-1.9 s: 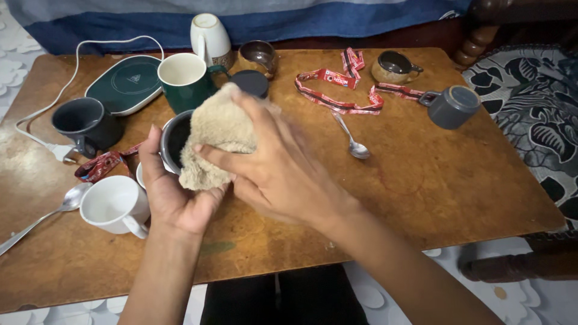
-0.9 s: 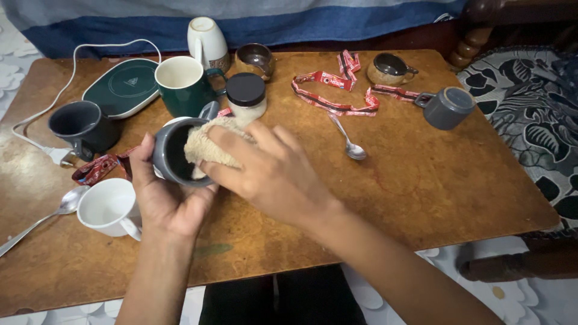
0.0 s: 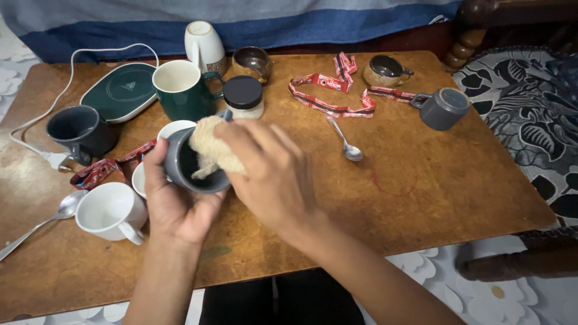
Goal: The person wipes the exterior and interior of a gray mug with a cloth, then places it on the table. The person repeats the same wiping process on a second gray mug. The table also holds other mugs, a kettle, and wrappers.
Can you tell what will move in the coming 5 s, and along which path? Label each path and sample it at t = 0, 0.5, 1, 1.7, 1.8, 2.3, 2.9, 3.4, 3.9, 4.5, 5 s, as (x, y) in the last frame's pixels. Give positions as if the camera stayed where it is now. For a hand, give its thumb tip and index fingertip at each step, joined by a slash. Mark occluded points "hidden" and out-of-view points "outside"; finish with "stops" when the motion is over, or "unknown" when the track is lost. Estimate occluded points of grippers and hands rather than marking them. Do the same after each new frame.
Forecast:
gray mug: (194, 161) (178, 155) (173, 161) (159, 162) (162, 160) (172, 164) (183, 152) (193, 163) (198, 161) (210, 165) (200, 150)
beige cloth: (215, 146) (214, 165) (198, 146) (181, 168) (182, 168) (190, 167) (214, 181) (254, 124) (234, 199) (281, 130) (227, 206)
left hand: (159, 141)/(194, 130) (133, 136)/(170, 132) (152, 138)/(188, 129) (134, 139)/(173, 131) (139, 142)/(180, 134) (158, 139)/(192, 135) (163, 135)/(187, 127) (179, 137)/(206, 135) (184, 153)/(205, 140) (197, 144)/(218, 140) (184, 149)/(201, 120)
right hand: (225, 156)/(215, 128) (221, 194)/(204, 192) (209, 197)/(182, 172) (205, 197)/(184, 148) (205, 193)/(182, 163) (217, 187)/(185, 178) (207, 175)/(199, 140) (233, 187)/(220, 177) (218, 178)/(218, 155) (239, 190)/(222, 179) (220, 173)/(216, 152)

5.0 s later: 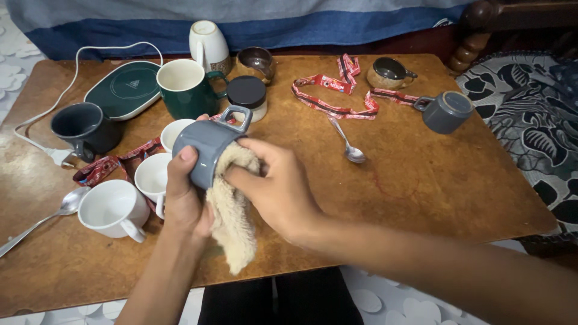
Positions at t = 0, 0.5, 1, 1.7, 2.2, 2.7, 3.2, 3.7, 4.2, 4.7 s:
gray mug: (204, 149) (201, 141) (202, 131) (202, 141) (219, 137) (221, 162) (211, 150) (201, 140) (208, 137) (183, 150)
beige cloth: (230, 206) (272, 113) (223, 186) (234, 94) (265, 99) (217, 110) (209, 117) (252, 108) (265, 114) (242, 161)
left hand: (188, 148)/(206, 119) (183, 122)/(215, 120) (189, 123)/(206, 106) (231, 140)/(190, 93) (259, 157)/(190, 95) (269, 166)/(194, 99) (240, 138)/(171, 98) (206, 128)/(199, 109) (150, 114)/(186, 103) (168, 130)/(206, 121)
right hand: (224, 173)/(220, 151) (233, 174)/(217, 157) (224, 145)/(216, 133) (256, 123)/(238, 55) (260, 62)/(275, 36) (229, 147)/(198, 139) (223, 168)/(187, 134) (263, 126)/(239, 99) (294, 104)/(275, 71) (259, 156)/(241, 127)

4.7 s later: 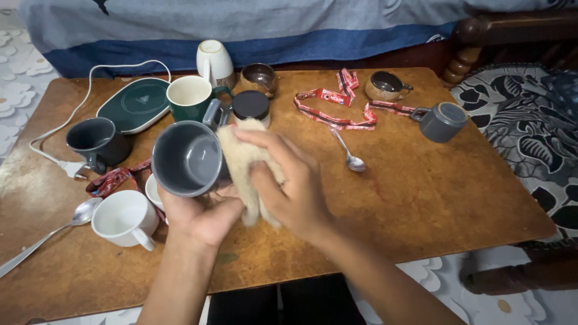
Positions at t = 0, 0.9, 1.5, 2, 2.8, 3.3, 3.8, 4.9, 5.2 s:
gray mug: (189, 158) (206, 159) (182, 157) (169, 160) (185, 207) (254, 183) (269, 141) (258, 148) (258, 148)
beige cloth: (246, 167) (251, 147) (225, 164) (242, 187) (316, 166) stops
left hand: (175, 139)/(211, 130) (154, 127)/(204, 121) (150, 148)/(189, 135) (117, 147)/(158, 134) (136, 188)/(171, 177) (218, 186)/(218, 168) (242, 194)/(219, 167) (295, 148)/(273, 117) (333, 130)/(322, 102)
right hand: (261, 162)/(244, 135) (235, 146)/(249, 102) (227, 183)/(237, 143) (250, 204)/(248, 178) (228, 199)/(230, 169) (264, 180)/(259, 174) (278, 139)/(277, 132) (330, 123)/(339, 104) (396, 117)/(413, 96)

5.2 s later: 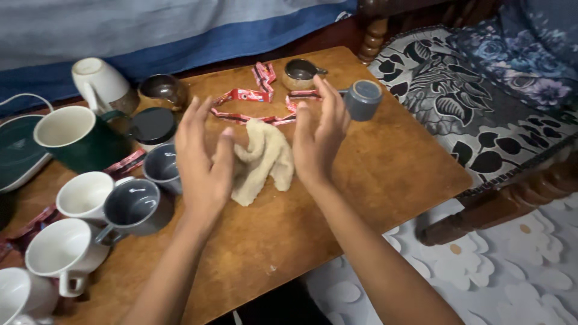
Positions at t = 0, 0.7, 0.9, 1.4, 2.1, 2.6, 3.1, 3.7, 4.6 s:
gray mug: outside outside outside outside outside outside outside outside (76, 160)
beige cloth: (262, 161) (238, 155) (234, 155) (236, 157) (228, 172) (215, 204) (168, 233) (142, 280) (142, 280)
small metal spoon: hidden hidden (283, 116) (277, 111) (263, 122) (242, 134) (221, 150) (181, 163) (22, 212)
left hand: (227, 133)/(208, 102) (291, 150)/(291, 125) (286, 151)/(281, 128) (284, 150)/(275, 133) (274, 157)/(266, 140) (247, 193)/(243, 181) (233, 216)/(218, 174) (182, 209)/(135, 169) (107, 192)/(62, 142)
right hand: (303, 105)/(318, 79) (294, 133)/(298, 108) (287, 138)/(287, 114) (286, 138)/(280, 115) (274, 148)/(259, 129) (250, 158)/(244, 142) (233, 165)/(230, 144) (158, 152)/(146, 123) (92, 177)/(69, 138)

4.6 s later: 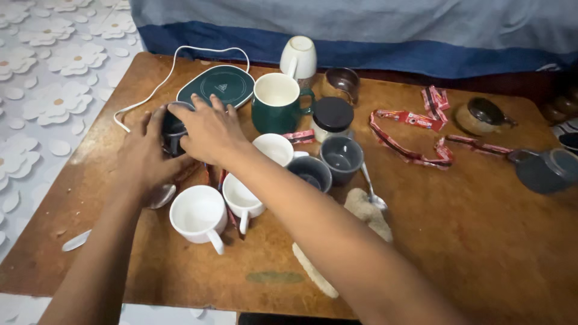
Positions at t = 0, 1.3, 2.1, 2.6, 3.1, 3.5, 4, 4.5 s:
gray mug: (177, 125) (162, 122) (193, 169) (194, 195) (207, 205) (203, 199) (191, 202) (204, 221)
beige cloth: (357, 226) (357, 226) (357, 226) (258, 208) (249, 177) (228, 179) (231, 186) (229, 174)
left hand: (192, 158)/(160, 108) (177, 151)/(126, 95) (220, 192)/(163, 143) (224, 218)/(165, 174) (213, 226)/(186, 194) (215, 216)/(196, 183) (210, 218)/(199, 179) (187, 230)/(209, 200)
right hand: (187, 143)/(171, 104) (173, 159)/(170, 146) (223, 188)/(222, 148) (279, 186)/(278, 165) (284, 159)/(293, 129) (233, 182)/(252, 153) (224, 220)/(251, 149) (240, 213)/(256, 141)

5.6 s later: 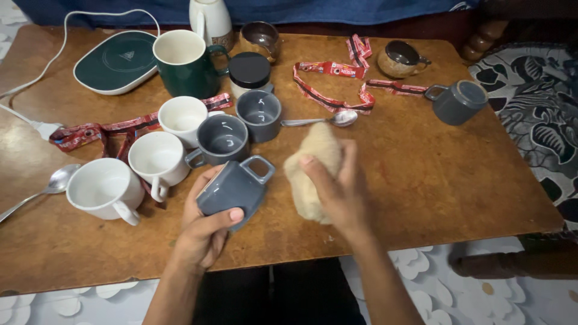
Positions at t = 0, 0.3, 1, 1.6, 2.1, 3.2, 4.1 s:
beige cloth: (313, 172) (278, 165) (260, 170) (265, 172) (278, 181) (278, 174) (258, 160)
left hand: (237, 214)/(229, 168) (240, 216)/(227, 166) (233, 210)/(225, 162) (237, 211)/(227, 163) (244, 214)/(229, 165) (249, 206)/(231, 161) (259, 216)/(232, 163)
right hand: (307, 160)/(325, 144) (271, 184)/(288, 152) (261, 195)/(255, 172) (263, 193)/(256, 173) (275, 200)/(269, 178) (276, 192)/(265, 171) (267, 182)/(247, 164)

